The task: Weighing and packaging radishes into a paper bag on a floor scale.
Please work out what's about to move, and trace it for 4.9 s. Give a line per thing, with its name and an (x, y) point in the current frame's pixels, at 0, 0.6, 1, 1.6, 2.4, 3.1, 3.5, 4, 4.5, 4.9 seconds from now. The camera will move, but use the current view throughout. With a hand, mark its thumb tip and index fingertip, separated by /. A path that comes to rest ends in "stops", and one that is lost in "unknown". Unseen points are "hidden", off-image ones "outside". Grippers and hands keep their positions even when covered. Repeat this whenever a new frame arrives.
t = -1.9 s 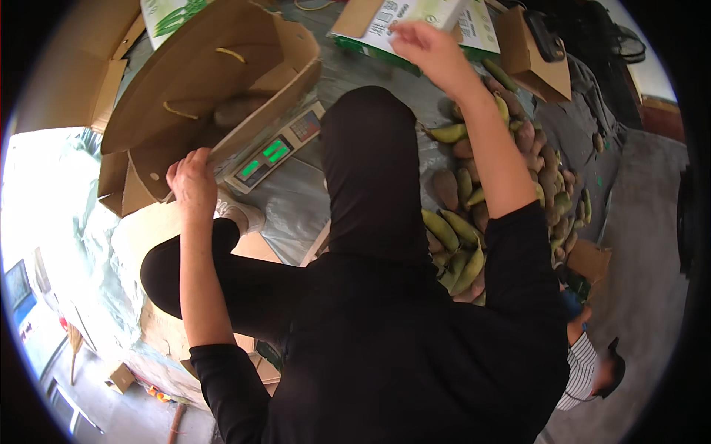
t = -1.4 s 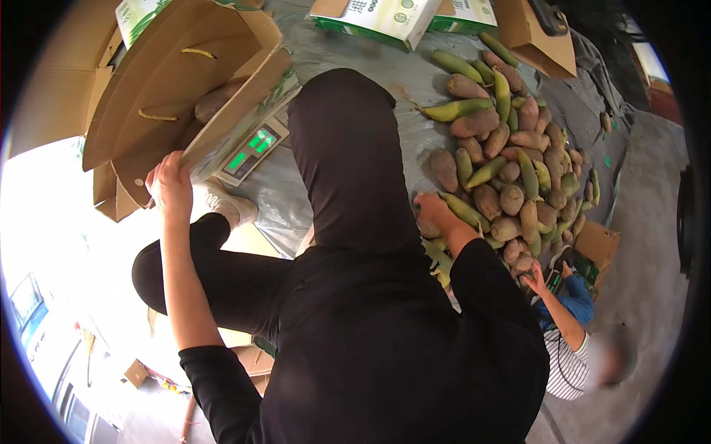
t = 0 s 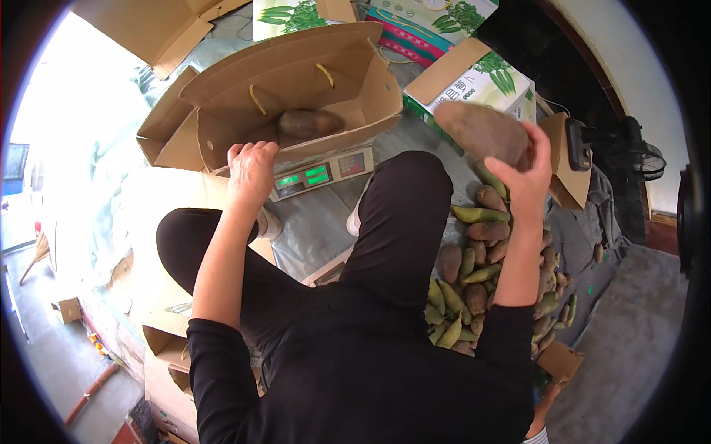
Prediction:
large brown radish: (481, 132) (331, 116) (351, 108) stops
long green radish with root tail: hidden hidden hidden hidden hidden (450, 68) (290, 109) hidden hidden hidden
left hand: (264, 159)/(273, 153) (266, 158)/(275, 155) (261, 159)/(266, 150) (256, 158)/(260, 147) (265, 161)/(269, 153) (266, 157)/(272, 155) (269, 158)/(275, 154) (262, 158)/(268, 153) (261, 159)/(265, 150) (258, 160)/(262, 150)
right hand: (488, 161)/(517, 124) (334, 127)/(343, 92) (426, 121)/(427, 106) (407, 299)/(413, 287) (415, 287)/(422, 277) (440, 87)/(465, 48) (282, 118)/(305, 88) (409, 110)/(407, 99) (453, 243)/(461, 237) (439, 270)/(453, 252)

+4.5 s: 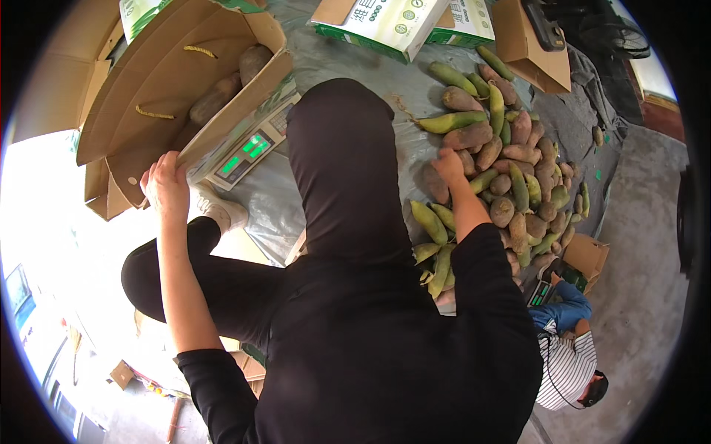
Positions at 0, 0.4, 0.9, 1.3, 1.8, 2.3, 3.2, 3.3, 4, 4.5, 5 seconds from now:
reddish-brown radish: (434, 182) (424, 181) (419, 190) (425, 137) (230, 3) (177, 130) (193, 136) stops
thick green radish: (429, 221) (429, 221) (429, 221) (429, 221) (429, 221) (429, 221) (429, 221) (429, 221) (424, 176) (419, 141) outside
left hand: (180, 167)/(178, 156) (177, 169)/(176, 158) (182, 170)/(181, 160) (184, 168)/(187, 161) (187, 169)/(192, 162) (188, 166)/(192, 163) (182, 167)/(181, 156) (180, 169)/(179, 157) (184, 171)/(186, 162) stops
right hand: (432, 161)/(439, 151) (427, 193)/(436, 169) (419, 202)/(426, 178) (417, 150)/(434, 130) (238, 41)/outside (177, 143)/(164, 109) (420, 173)/(420, 165) (420, 193)/(423, 184) (416, 225)/(415, 211) (411, 159)/(423, 137) (275, 20)/outside

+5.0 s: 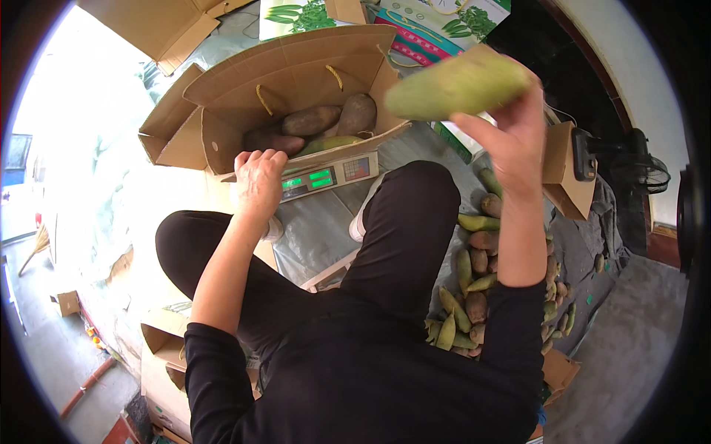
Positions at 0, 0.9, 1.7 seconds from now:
thick green radish: (458, 87) (339, 119) (339, 119)
left hand: (274, 169)/(282, 165) (270, 165)/(276, 155) (261, 162)/(262, 152)
right hand: (454, 119)/(487, 64) (460, 177)/(462, 165) (446, 310)/(455, 300)

